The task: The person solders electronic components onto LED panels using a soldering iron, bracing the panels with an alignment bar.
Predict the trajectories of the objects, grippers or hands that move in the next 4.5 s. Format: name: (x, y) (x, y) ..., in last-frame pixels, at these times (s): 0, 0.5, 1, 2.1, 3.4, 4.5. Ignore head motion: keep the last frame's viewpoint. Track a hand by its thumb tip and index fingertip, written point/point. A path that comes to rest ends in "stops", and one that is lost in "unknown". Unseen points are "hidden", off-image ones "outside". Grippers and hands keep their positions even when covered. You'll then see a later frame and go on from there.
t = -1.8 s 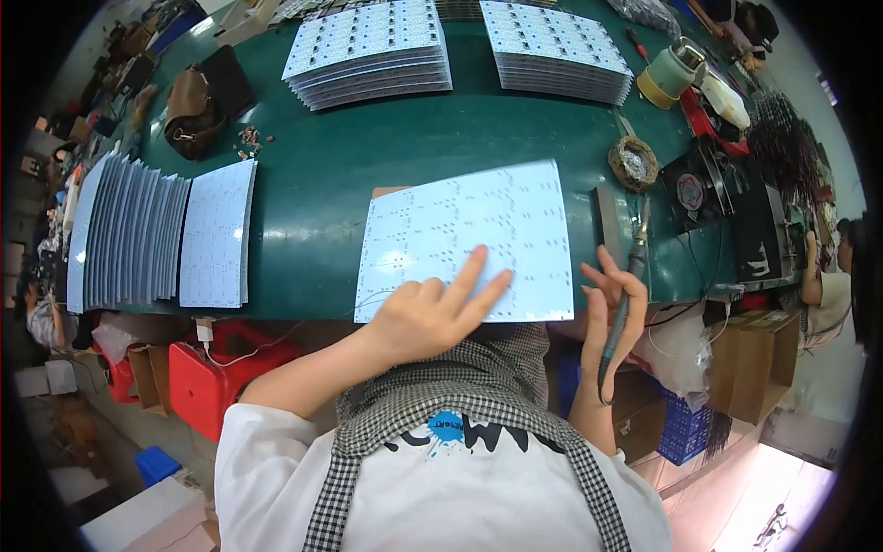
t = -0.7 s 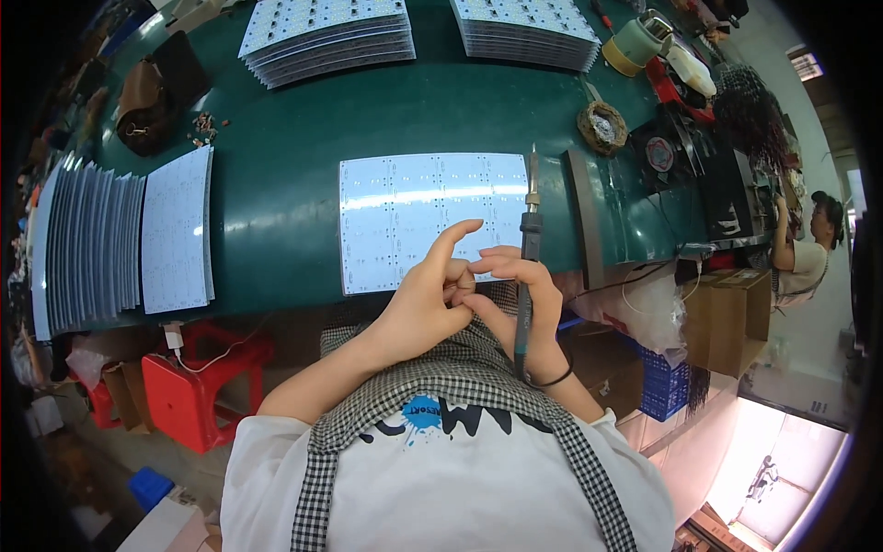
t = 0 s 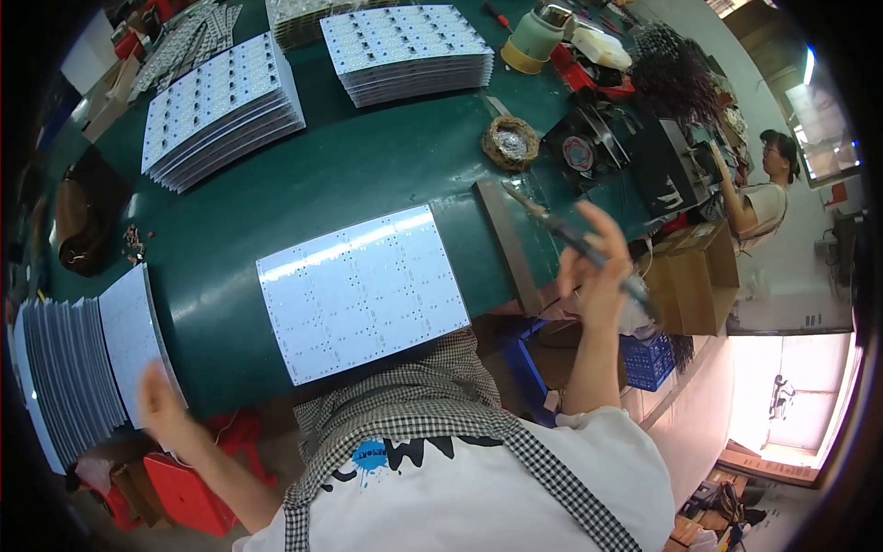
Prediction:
soldering iron: (577, 241) (560, 175) (550, 186) (468, 257) (480, 278) (489, 302)
thin solder wire: hidden hidden hidden (391, 234) (396, 255) (406, 279)
left hand: (152, 367)/(150, 356) (77, 244)/(70, 245) (188, 57)/(181, 41) (386, 244)/(383, 240) (390, 267)/(388, 259) (402, 292)/(397, 280)
right hand: (627, 250)/(565, 221) (564, 164)/(557, 160) (541, 189)/(545, 174) (474, 247)/(461, 242) (482, 271)/(474, 263) (492, 294)/(485, 286)

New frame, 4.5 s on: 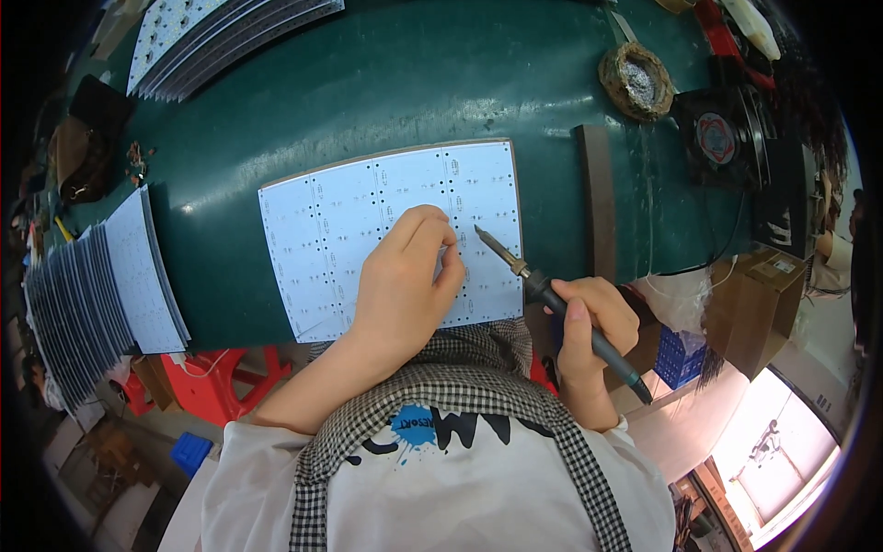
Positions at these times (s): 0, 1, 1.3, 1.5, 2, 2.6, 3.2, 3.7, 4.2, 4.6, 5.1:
soldering iron: (556, 304) (548, 344) (547, 354) (551, 367) (543, 374) (651, 181) (477, 244) (475, 260) (478, 288) (488, 315) (483, 333)
thin solder wire: (457, 237) (460, 269) (465, 278) (464, 305) (465, 305) (428, 246) (386, 180) (388, 185) (391, 212) (392, 252) (403, 254)
left hand: (447, 252)/(445, 237) (450, 288)/(450, 275) (447, 293)/(449, 283) (453, 313)/(453, 305) (452, 312)/(456, 304) (154, 228)/(148, 222) (377, 193)/(368, 188) (380, 193)/(374, 188) (382, 223)/(377, 216) (384, 259)/(378, 249) (391, 266)/(386, 260)
right hand: (563, 294)/(558, 279) (554, 338)/(550, 321) (550, 350)/(547, 334) (557, 364)/(555, 348) (548, 371)/(544, 355) (647, 193)/(660, 170) (485, 241)/(479, 223) (481, 258)/(474, 236) (484, 286)/(480, 265) (497, 313)/(490, 294) (488, 331)/(482, 313)

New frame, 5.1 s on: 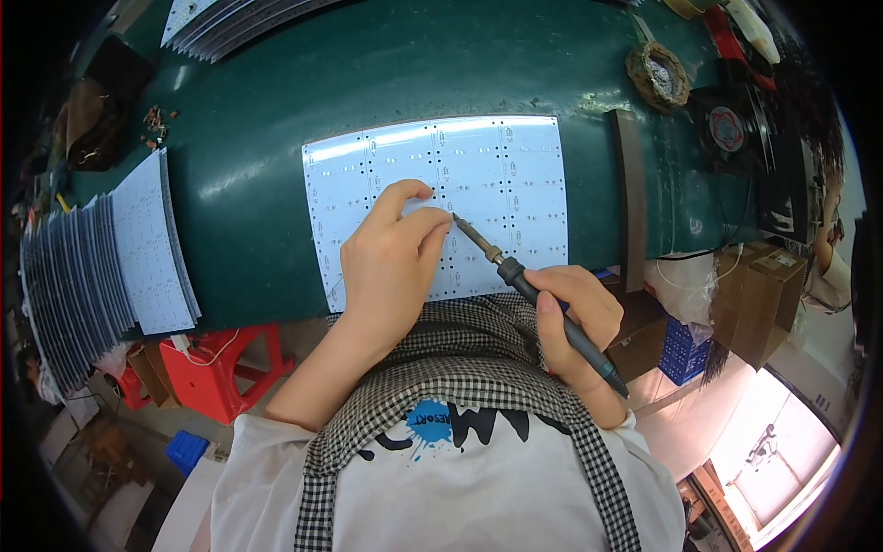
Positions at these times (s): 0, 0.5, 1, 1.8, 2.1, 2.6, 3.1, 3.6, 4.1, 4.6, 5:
white LED circuit panel: (441, 200) (441, 200) (441, 200) (461, 204) (449, 202) stops
soldering iron: (535, 294) (534, 313) (538, 345) (710, 160) (633, 211) (491, 195) (500, 217) (489, 209) (499, 243) (508, 263) (501, 281)
thin solder wire: (450, 218) (449, 241) (449, 277) hidden hidden (392, 146) (395, 161) (390, 178) (397, 184) (403, 209) (405, 214)
left hand: (436, 231)/(432, 223) (438, 254)/(436, 244) (441, 284)/(438, 278) (338, 266)/(333, 267) (289, 179)/(283, 171) (382, 160)/(378, 153) (386, 170)/(380, 166) (383, 195)/(377, 185) (389, 200)/(384, 191) (396, 217)/(389, 207) (397, 229)/(390, 217)
right hand: (540, 292)/(535, 273) (540, 314)/(537, 294) (542, 345)/(541, 327) (692, 168)/(710, 153) (640, 194)/(627, 168) (498, 190)/(488, 171) (509, 214)/(499, 197) (492, 209)/(486, 186) (505, 242)/(499, 221) (513, 263)/(505, 243) (510, 281)/(502, 259)

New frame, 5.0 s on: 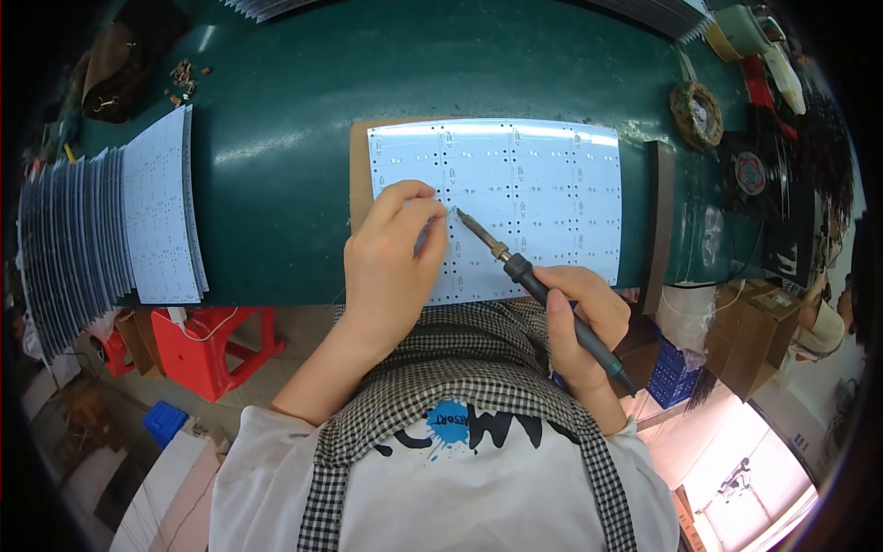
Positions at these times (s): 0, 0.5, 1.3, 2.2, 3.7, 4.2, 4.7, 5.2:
soldering iron: (541, 291) (539, 290) (537, 327) (537, 357) (472, 209) (473, 232) (472, 255) (486, 281)
thin solder wire: (450, 211) (451, 212) (456, 249) (457, 283) (372, 154) (378, 165) (375, 191) (389, 217)
left hand: (438, 226)/(434, 213) (440, 224)/(436, 213) (443, 260)/(441, 252) (439, 287)/(442, 279) (370, 158)/(365, 158) (374, 169)/(368, 165) (377, 198)/(370, 189) (378, 223)/(374, 217)
right hand: (549, 292)/(544, 270) (544, 294)/(540, 272) (543, 330)/(539, 311) (547, 361)/(544, 341) (481, 208)/(475, 188) (483, 232)/(477, 211) (482, 257)/(477, 233) (494, 286)/(490, 263)

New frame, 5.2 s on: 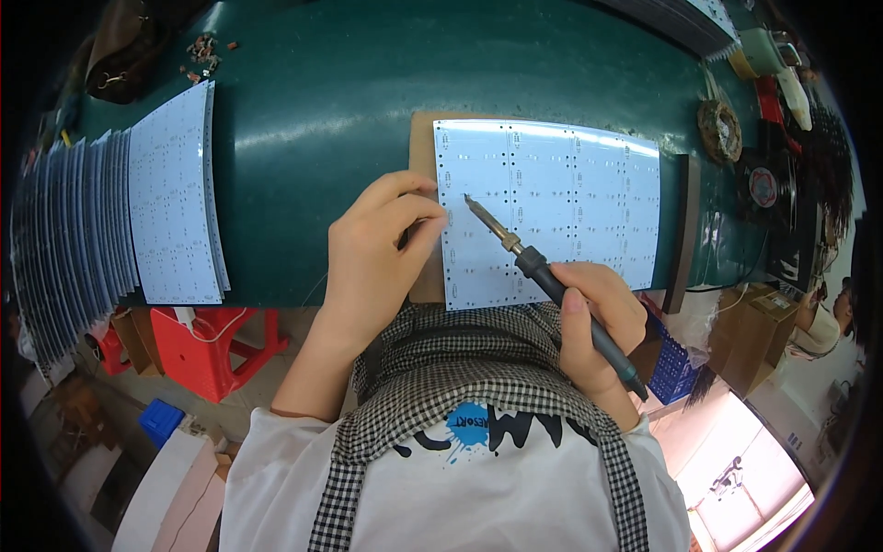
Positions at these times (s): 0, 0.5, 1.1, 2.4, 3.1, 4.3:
soldering iron: (552, 283) (537, 296) (545, 295) (551, 295) (539, 303) (541, 335)
thin solder wire: (446, 214) (447, 220) (437, 217) (434, 218) (439, 251) (432, 252)
left hand: (433, 219)/(430, 213) (438, 225)/(434, 218) (423, 228)/(425, 216) (425, 230)/(424, 221) (436, 256)/(433, 248) (436, 254)/(431, 249)
right hand: (559, 288)/(557, 266) (546, 299)/(543, 277) (556, 301)/(553, 278) (558, 302)/(556, 281) (547, 309)/(545, 285) (552, 336)/(550, 313)

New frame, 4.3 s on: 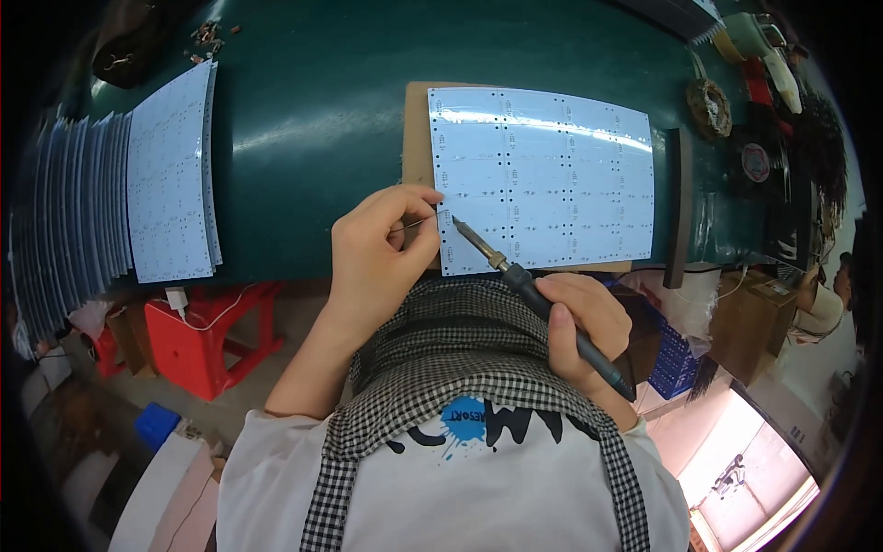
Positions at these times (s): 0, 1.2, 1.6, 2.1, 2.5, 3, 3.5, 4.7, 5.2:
white LED circuit panel: (546, 181) (546, 181) (546, 181) (546, 181) (546, 181) (546, 181) (546, 181) (553, 184) (522, 168)
soldering iron: (539, 301) (536, 327) (526, 305) (529, 329) (528, 333) (612, 323) (546, 319) (716, 280) (712, 209)
thin solder wire: (425, 221) (431, 254) (435, 250) (437, 250) (442, 256) (424, 258) (413, 252) (415, 207) (313, 260)
left hand: (429, 223)/(424, 218) (432, 261)/(427, 252) (427, 256)/(427, 246) (430, 257)/(427, 250) (435, 260)/(435, 250) (426, 261)/(420, 255) (411, 256)/(405, 250) (434, 212)/(424, 195) (348, 217)/(344, 197)
right hand: (550, 302)/(548, 277) (543, 332)/(542, 310) (538, 313)/(532, 290) (541, 334)/(537, 314) (539, 340)/(534, 317) (646, 366)/(622, 308) (562, 326)/(554, 307) (738, 286)/(723, 265) (718, 195)/(726, 174)

